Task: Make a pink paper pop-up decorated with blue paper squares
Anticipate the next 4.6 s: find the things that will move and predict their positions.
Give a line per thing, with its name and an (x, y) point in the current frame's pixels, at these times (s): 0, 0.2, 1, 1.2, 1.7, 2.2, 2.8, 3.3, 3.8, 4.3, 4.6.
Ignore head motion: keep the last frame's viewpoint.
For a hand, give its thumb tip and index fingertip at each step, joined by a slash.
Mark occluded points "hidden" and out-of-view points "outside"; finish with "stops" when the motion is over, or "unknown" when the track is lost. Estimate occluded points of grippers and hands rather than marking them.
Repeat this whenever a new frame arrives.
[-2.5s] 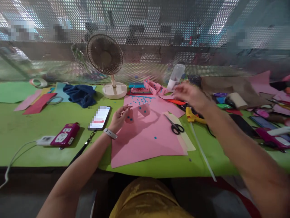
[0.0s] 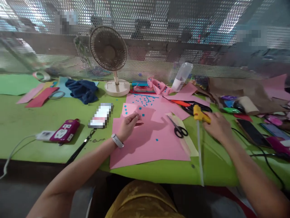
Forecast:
yellow hot glue gun: (199, 114) (203, 105) (163, 118) (163, 118) (163, 118) (162, 119) (162, 119) (162, 119) (162, 119) (192, 107) (199, 102)
right hand: (204, 122)/(202, 114) (196, 116)/(197, 112) (160, 126)/(161, 122) (160, 126)/(161, 122) (160, 126)/(160, 124) (160, 126)/(159, 124) (160, 126)/(160, 123) (159, 126)/(159, 123) (160, 126)/(159, 123) (179, 116)/(183, 110) (193, 111)/(198, 104)

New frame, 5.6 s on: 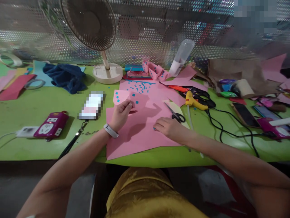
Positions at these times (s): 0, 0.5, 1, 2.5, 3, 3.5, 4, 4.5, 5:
small blue paper square: (155, 129) (155, 125) (144, 104) (138, 101) (138, 101) (138, 101) (139, 100) (134, 102) (133, 102)
left hand: (134, 102)/(135, 108) (135, 103)/(135, 108) (138, 106)/(138, 111) (137, 106)/(140, 107) (137, 107)/(141, 105) (139, 108)/(143, 104) (138, 108)/(141, 106) (135, 104)/(138, 107) (137, 105)/(135, 114)
right hand: (158, 128)/(157, 129) (155, 125)/(155, 126) (145, 103)/(145, 104) (141, 100)/(142, 102) (141, 101)/(142, 102) (141, 101)/(142, 102) (142, 101)/(144, 100) (143, 102)/(145, 98) (141, 104)/(141, 105)

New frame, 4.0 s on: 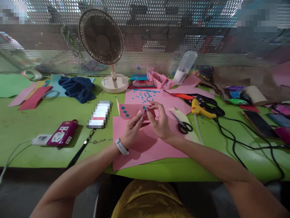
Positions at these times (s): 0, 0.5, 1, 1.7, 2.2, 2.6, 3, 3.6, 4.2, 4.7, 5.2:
pink paper cutout with blue squares: (136, 111) (135, 112) (133, 111) (134, 109) (144, 107) (142, 111) (142, 111) (146, 108) stops
small blue paper square: (145, 111) (141, 113) (139, 112) (140, 114) (153, 110) (151, 114) (152, 114) (155, 111) (154, 113) (154, 113) (155, 111)
left hand: (144, 118)/(147, 115) (141, 114)/(144, 117) (144, 115)/(141, 123) (139, 115)/(143, 114) (125, 104)/(131, 111) (135, 108)/(134, 117) (138, 111)/(136, 114) (139, 116)/(138, 111) (137, 111)/(140, 117) (137, 115)/(141, 120) (138, 115)/(141, 120)
right hand: (148, 111)/(150, 110) (149, 112)/(151, 108) (148, 114)/(147, 115) (147, 113)/(147, 113) (159, 108)/(160, 109) (157, 111)/(158, 112) (158, 112)/(159, 112) (162, 109)/(162, 109) (162, 112)/(161, 113) (161, 113)/(160, 113) (163, 110)/(162, 111)

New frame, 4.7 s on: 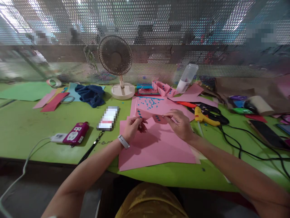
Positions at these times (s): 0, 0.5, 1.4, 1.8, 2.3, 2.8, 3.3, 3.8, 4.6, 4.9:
pink paper cutout with blue squares: (150, 115) (151, 114) (156, 110) (172, 93) (173, 72) (169, 88) stops
small blue paper square: (158, 118) (160, 116) (165, 112) (180, 94) (177, 76) hidden hidden hidden hidden hidden
large pink paper sheet: (154, 143) (154, 143) (154, 143) (154, 143) (154, 143) (154, 143) (154, 143) (151, 139) (149, 138) (150, 136)
left hand: (143, 119)/(146, 123) (143, 119)/(146, 124) (141, 120)/(144, 125) (145, 122)/(148, 128) (151, 124)/(150, 133) (152, 123)/(150, 133) (157, 136)/(158, 125) (152, 166)/(161, 136) (148, 161)/(157, 135) (156, 158)/(161, 139)
right hand: (165, 118)/(163, 118) (167, 115)/(166, 116) (172, 112)/(170, 112) (186, 93)/(186, 93) (183, 74)/(183, 74) (170, 96)/(169, 96) (168, 139)/(162, 125) (177, 165)/(166, 139) (173, 157)/(168, 149) (172, 149)/(168, 149)

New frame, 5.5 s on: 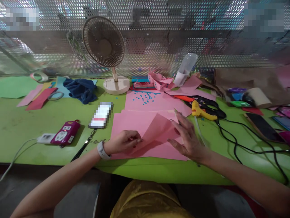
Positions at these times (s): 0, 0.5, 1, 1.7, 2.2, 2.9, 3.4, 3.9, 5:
large pink paper sheet: (146, 133) (144, 132) (143, 129) (142, 128) stops
left hand: (142, 141)/(139, 144) (142, 135)/(133, 142) (147, 151)/(154, 130) (144, 154)/(152, 132) (142, 148)/(149, 127) (140, 154)/(148, 134) (140, 154)/(148, 134) unknown
right hand: (169, 139)/(172, 121) (157, 147)/(152, 129) (152, 142)/(149, 125) (166, 143)/(165, 121) (158, 152)/(153, 131) (161, 136)/(156, 119) (160, 127)/(158, 114) (160, 133)/(157, 116) (156, 151)/(151, 130)

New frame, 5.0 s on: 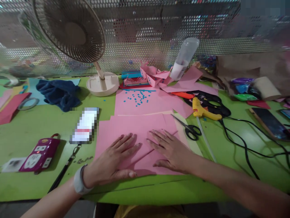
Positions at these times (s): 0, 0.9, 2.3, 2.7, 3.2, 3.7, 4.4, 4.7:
large pink paper sheet: (136, 137) (135, 139) (135, 138) (134, 140) (134, 141) (134, 141) (132, 145) (134, 143)
right hand: (154, 167)/(147, 141) (156, 165)/(148, 139) (154, 164)/(147, 139) (156, 164)/(148, 138) (163, 158)/(157, 130) (167, 157)/(160, 129) (139, 206)/(131, 158) outside/(111, 178)

